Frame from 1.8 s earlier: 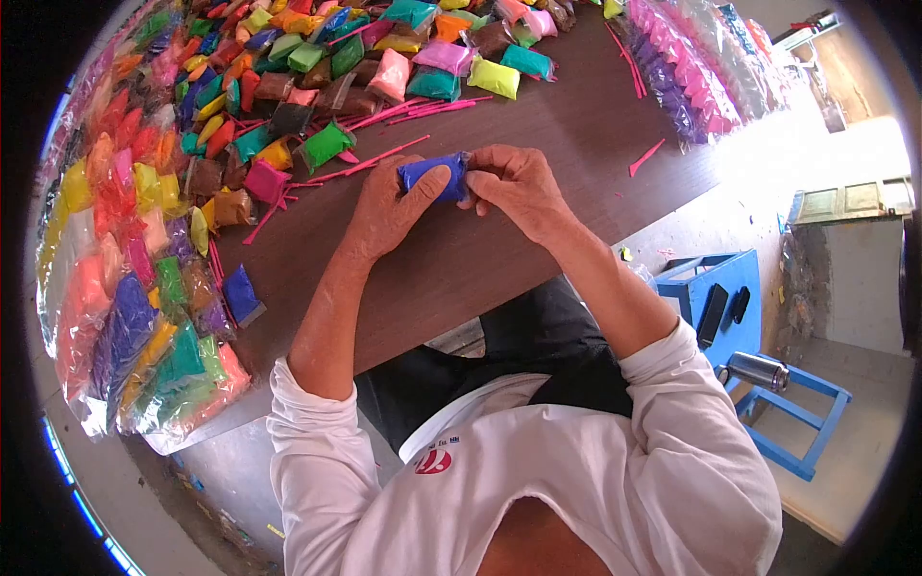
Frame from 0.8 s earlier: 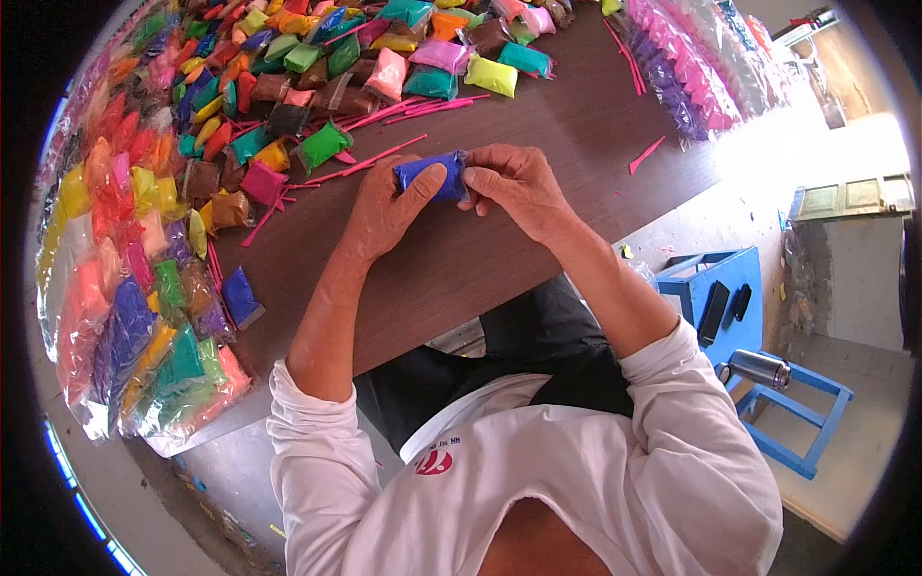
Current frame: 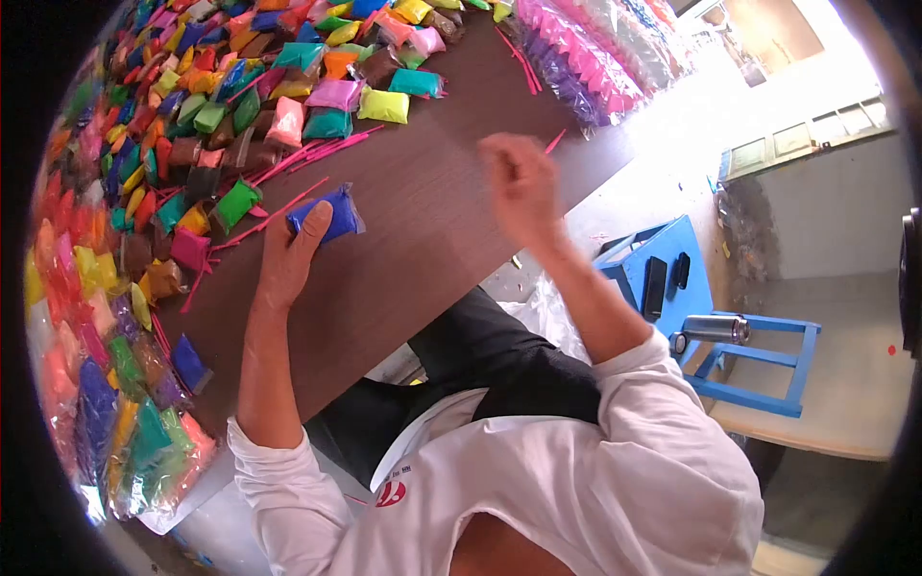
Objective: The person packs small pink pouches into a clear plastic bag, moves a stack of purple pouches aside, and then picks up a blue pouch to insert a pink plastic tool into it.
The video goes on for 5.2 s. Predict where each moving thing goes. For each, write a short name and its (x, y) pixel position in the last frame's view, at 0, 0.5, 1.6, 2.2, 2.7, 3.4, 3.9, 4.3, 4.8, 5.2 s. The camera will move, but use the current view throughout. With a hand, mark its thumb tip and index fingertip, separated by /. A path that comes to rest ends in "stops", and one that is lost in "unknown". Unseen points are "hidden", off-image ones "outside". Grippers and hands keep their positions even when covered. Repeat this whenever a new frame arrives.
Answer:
pink plastic sculpting tool: (556, 140) (550, 157) (404, 195) (396, 201) (391, 200) (389, 176) (388, 178) (390, 180) (391, 181) (408, 175)
right hand: (498, 163)/(488, 139) (558, 160)/(551, 146) (391, 188)/(371, 199) (373, 204)/(368, 207) (365, 208)/(357, 201) (379, 172)/(360, 179) (371, 177)/(359, 182) (379, 179)/(365, 187) (380, 183)/(365, 196) (397, 168)/(381, 188)

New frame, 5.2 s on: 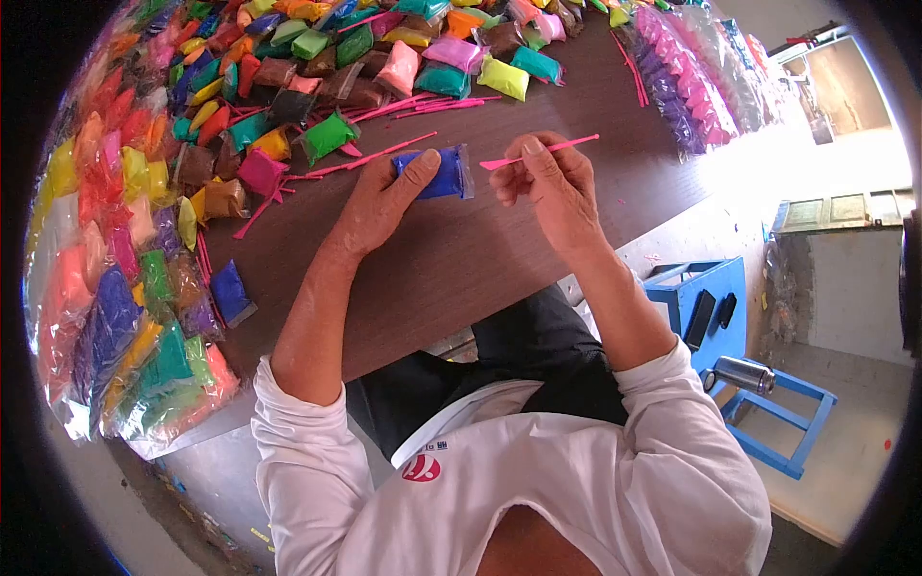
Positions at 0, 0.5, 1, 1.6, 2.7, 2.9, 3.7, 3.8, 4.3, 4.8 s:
pink plastic sculpting tool: (540, 151) (526, 152) (531, 150) (525, 150) (515, 155) (511, 161) (547, 147) (544, 154) (519, 164) (506, 164)
right hand: (535, 141)/(507, 157) (517, 146)/(492, 161) (526, 142)/(500, 153) (522, 143)/(496, 153) (494, 154)/(480, 146) (484, 160)/(475, 150) (514, 136)/(511, 128) (511, 147)/(507, 138) (490, 168)/(487, 157) (471, 157)/(472, 148)

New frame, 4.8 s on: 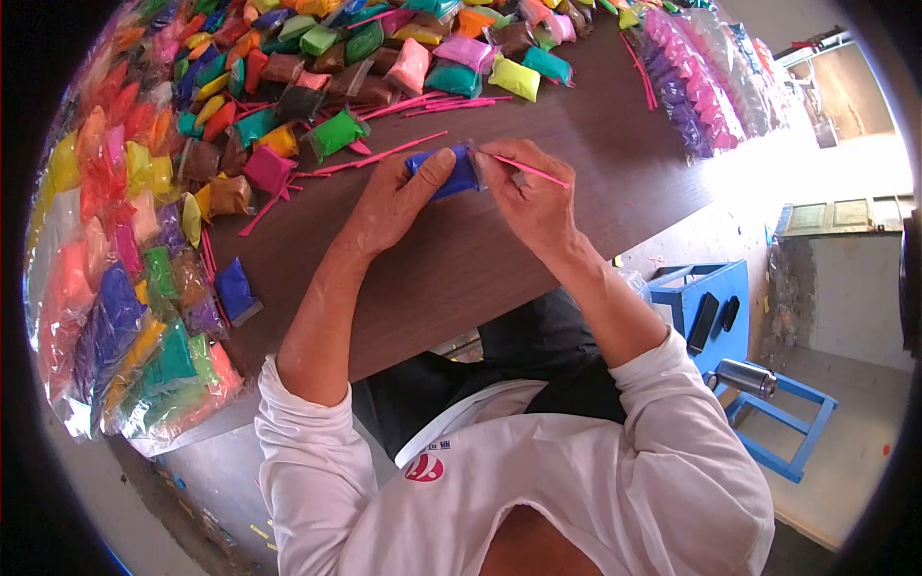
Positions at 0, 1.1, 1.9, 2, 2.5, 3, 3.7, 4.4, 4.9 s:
pink plastic sculpting tool: (519, 166) (542, 148) (543, 144) (545, 143) (541, 150) (539, 153) (543, 148) (522, 152) (527, 143)
left hand: (451, 152)/(452, 181) (455, 159)/(446, 190) (457, 161)/(440, 197) (455, 159)/(441, 196) (457, 161)/(440, 196) (455, 161)/(444, 191) (460, 162)/(442, 196) (457, 160)/(438, 199) (459, 159)/(431, 199)
right hand: (483, 157)/(485, 148) (504, 152)/(503, 152) (503, 148)/(505, 152) (504, 147)/(506, 151) (500, 156)/(501, 158) (500, 160)/(501, 159) (500, 154)/(502, 156) (485, 152)/(490, 150) (489, 152)/(491, 153)

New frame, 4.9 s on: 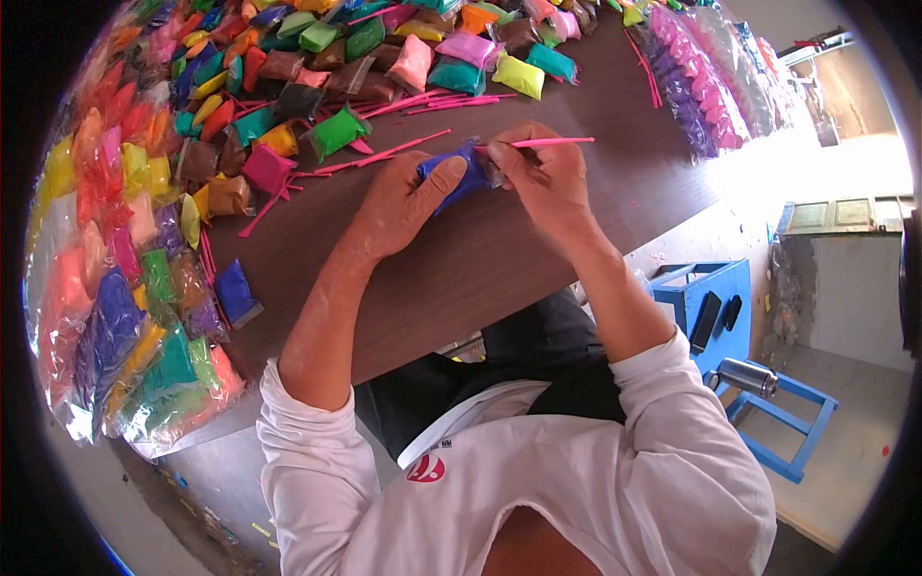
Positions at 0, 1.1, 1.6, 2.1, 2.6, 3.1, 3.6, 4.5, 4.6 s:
pink plastic sculpting tool: (533, 143) (510, 145) (554, 139) (541, 141) (515, 143) (506, 149) (550, 140) (560, 130) (557, 106)
right hand: (494, 152)/(496, 153) (491, 143)/(490, 137) (508, 144)/(512, 143) (503, 150)/(503, 153) (484, 148)/(484, 145) (480, 149)/(481, 147) (510, 144)/(509, 148) (522, 139)/(522, 141) (537, 132)/(543, 131)

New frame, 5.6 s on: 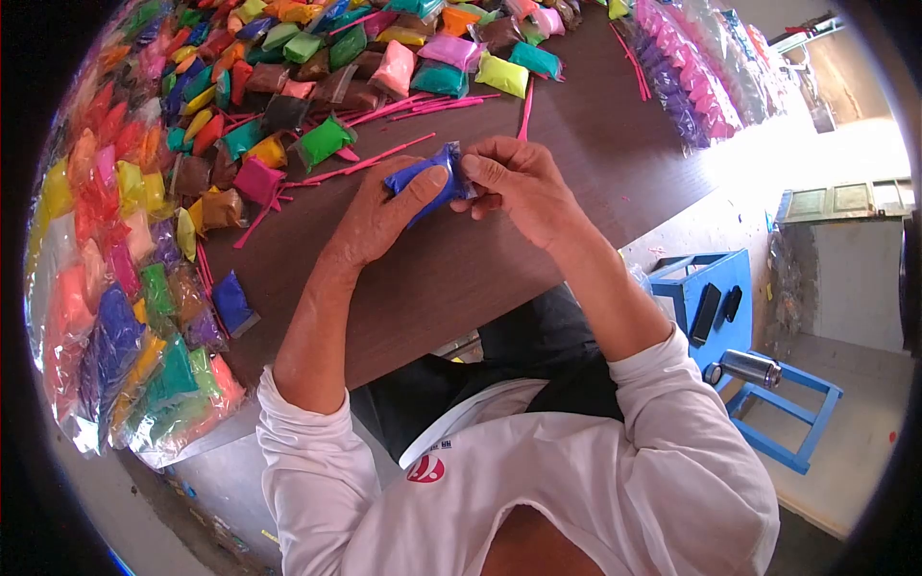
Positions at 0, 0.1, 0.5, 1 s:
right hand: (469, 158)/(456, 163) (469, 158)/(456, 163) (466, 167)/(455, 152) (461, 161)/(449, 144)

